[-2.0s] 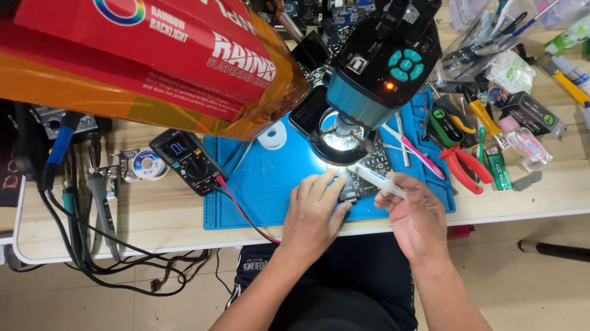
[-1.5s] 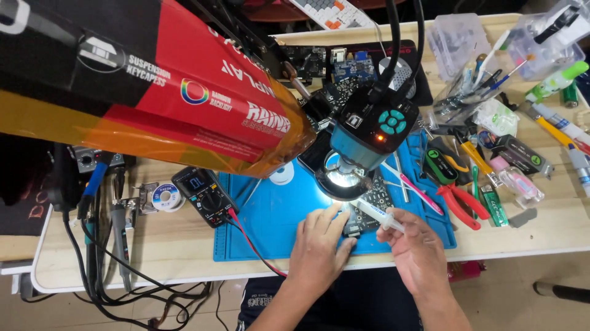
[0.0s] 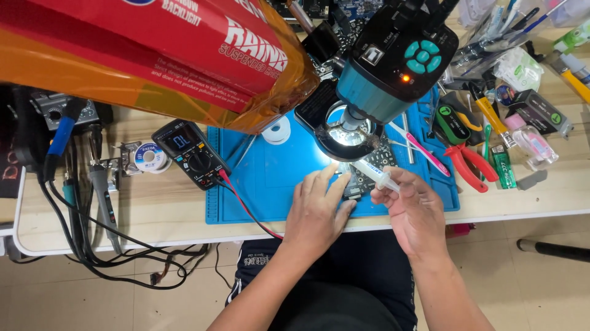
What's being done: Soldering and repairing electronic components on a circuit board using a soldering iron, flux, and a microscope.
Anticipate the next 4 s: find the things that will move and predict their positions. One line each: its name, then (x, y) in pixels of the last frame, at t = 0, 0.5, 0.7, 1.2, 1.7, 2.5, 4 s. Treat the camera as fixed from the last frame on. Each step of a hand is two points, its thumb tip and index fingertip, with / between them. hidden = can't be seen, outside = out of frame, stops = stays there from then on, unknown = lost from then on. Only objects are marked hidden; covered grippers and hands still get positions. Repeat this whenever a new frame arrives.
left hand: (352, 202)/(349, 175) (352, 202)/(348, 175) (351, 204)/(349, 176) (351, 204)/(349, 175) (352, 204)/(348, 175) (351, 204)/(348, 175) (225, 228)/(219, 209)
right hand: (408, 185)/(391, 169) (400, 182)/(386, 166) (399, 183)/(384, 169) (401, 184)/(383, 168) (400, 183)/(383, 168) (400, 184)/(383, 168) (472, 177)/(483, 179)

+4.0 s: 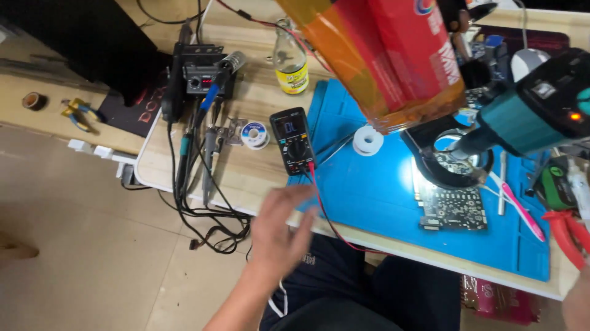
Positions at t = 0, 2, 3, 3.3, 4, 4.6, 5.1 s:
blue-handled soldering iron: (211, 95) outside (526, 231) (522, 234) (515, 230) stops
right hand: (562, 253)/(574, 261) (400, 330)/(431, 322) (507, 214)/(503, 204) (503, 212)/(497, 205) (496, 209)/(489, 201) (495, 207)/(490, 203) (494, 204)/(489, 201)

